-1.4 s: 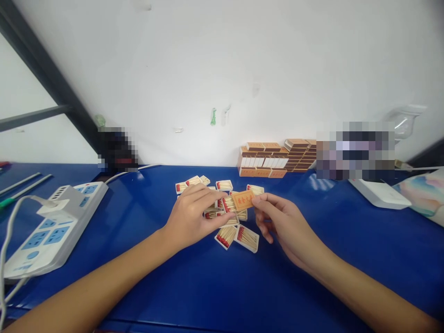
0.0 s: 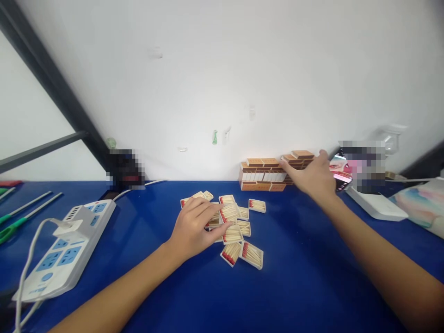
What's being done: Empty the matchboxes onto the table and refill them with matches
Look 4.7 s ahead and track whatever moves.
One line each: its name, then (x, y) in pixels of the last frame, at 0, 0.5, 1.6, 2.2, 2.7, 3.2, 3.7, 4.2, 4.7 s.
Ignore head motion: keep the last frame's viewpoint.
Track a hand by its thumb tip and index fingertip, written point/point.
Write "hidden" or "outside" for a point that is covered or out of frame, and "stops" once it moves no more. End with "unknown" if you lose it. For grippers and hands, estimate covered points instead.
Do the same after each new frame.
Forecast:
white matchbox tray: (230, 213) (230, 219) (230, 185) (233, 196) (225, 189) stops
left hand: (229, 221)/(227, 207) (232, 224)/(228, 210) (227, 193)/(226, 187) (232, 206)/(229, 199) (224, 200)/(224, 191) (223, 200)/(222, 190) (221, 199)/(220, 193) (223, 206)/(222, 196) (225, 206)/(217, 200)

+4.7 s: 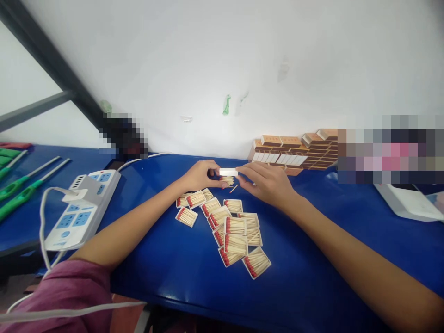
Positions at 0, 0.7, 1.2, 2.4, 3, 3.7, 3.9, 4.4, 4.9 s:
white matchbox tray: (228, 172) (306, 189) (310, 196) stops
white matchbox tray: (263, 186) (263, 186) hidden (262, 186) (252, 187) (240, 183) (243, 181) (241, 174) (236, 182)
left hand: (228, 187)/(221, 179) (226, 187)/(225, 179) (227, 187)/(226, 175) (226, 184)/(225, 176) (227, 186)/(227, 179) (242, 192)/(247, 182) (242, 192)/(247, 181) (241, 183)/(244, 172) (238, 189)/(241, 182)
right hand: (241, 177)/(236, 173) (311, 185)/(320, 192) (237, 190)/(235, 187) (267, 184)/(280, 186) (254, 193)/(262, 189) (245, 190)/(249, 178) (247, 190)/(250, 178) (256, 176)/(259, 171) (245, 183)/(248, 180)

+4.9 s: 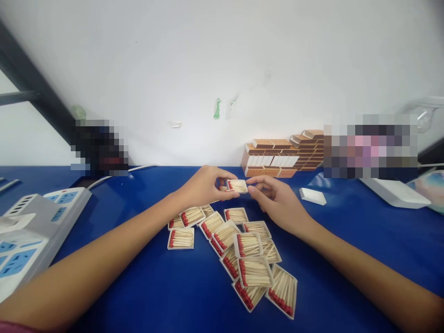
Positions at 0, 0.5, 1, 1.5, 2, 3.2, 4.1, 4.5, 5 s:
white matchbox tray: (237, 186) (231, 179) (215, 172) stops
left hand: (241, 194)/(242, 186) (233, 187)/(234, 176) (218, 180)/(218, 170) (217, 180)/(218, 171) stops
right hand: (248, 185)/(248, 184) (241, 190)/(242, 192) (230, 199)/(232, 201) (231, 197)/(234, 200) (233, 195)/(236, 197) (237, 184)/(231, 182) (231, 196)/(233, 197) (219, 199)/(219, 198) (212, 186)/(215, 188)

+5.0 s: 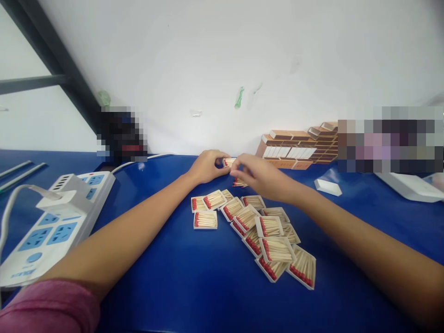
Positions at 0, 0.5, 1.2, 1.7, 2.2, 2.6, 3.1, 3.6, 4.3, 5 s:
white matchbox tray: (230, 163) (231, 163) (235, 158) (249, 168) (247, 171) (247, 171) (280, 162) hidden hidden hidden
left hand: (231, 169)/(233, 163) (233, 169)/(233, 162) (237, 166)/(236, 157) (248, 181)/(247, 162) (245, 184)/(242, 160) (245, 188)/(245, 157) (246, 188)/(245, 163) (248, 184)/(246, 159) (249, 182)/(248, 164) (251, 173)/(247, 163)
right hand: (232, 173)/(235, 176) (250, 177)/(250, 182) (247, 174)/(250, 174) (249, 161)/(250, 168) (247, 165)/(248, 167) (247, 173)/(250, 170) (287, 158)/(288, 159) (261, 204)/(254, 196) (258, 197)/(258, 196) (255, 206)/(248, 196)

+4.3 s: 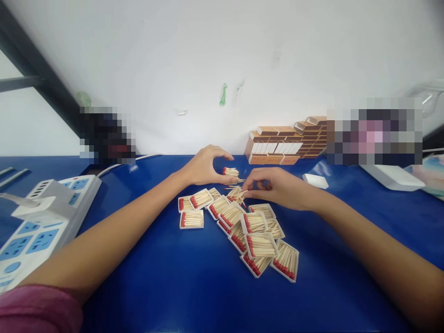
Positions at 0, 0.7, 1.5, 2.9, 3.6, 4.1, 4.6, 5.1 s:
white matchbox tray: (237, 195) (238, 195) (243, 185) (238, 172) (238, 168) (238, 174) (233, 172) (233, 165)
left hand: (235, 180)/(235, 162) (236, 172)/(234, 161) (244, 190)/(237, 185) (241, 180)/(232, 177) (241, 176)/(235, 172) (238, 184)/(239, 168) (234, 190)/(234, 152) (236, 188)/(239, 160)
right hand: (243, 195)/(244, 194) (240, 204)/(235, 194) (243, 194)/(241, 183) (244, 177)/(242, 165) (246, 172)/(241, 160) (240, 170)/(244, 178) (235, 164)/(238, 169) (237, 166)/(237, 165)

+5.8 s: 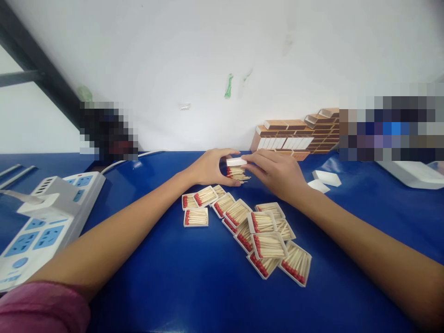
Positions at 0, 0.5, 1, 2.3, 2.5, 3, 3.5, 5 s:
white matchbox tray: (318, 187) (318, 187) (318, 187) (318, 187) (321, 188) (343, 161) (315, 166) (315, 166)
white matchbox tray: (237, 162) (270, 158) (271, 157) (312, 178) (311, 178) (343, 154) (327, 165) (327, 165)
left hand: (240, 186)/(245, 158) (229, 185)/(218, 178) (215, 182)/(214, 181) (239, 177)/(220, 172) (239, 178)/(219, 171) (237, 177)/(219, 171) (236, 175)/(219, 171) (234, 174)/(218, 171)
right hand: (244, 165)/(240, 162) (276, 158)/(280, 160) (277, 156)/(282, 159) (308, 183)/(311, 182) (299, 186)/(307, 186) (341, 156)/(350, 160) (344, 149)/(351, 152) (388, 145)/(376, 149)

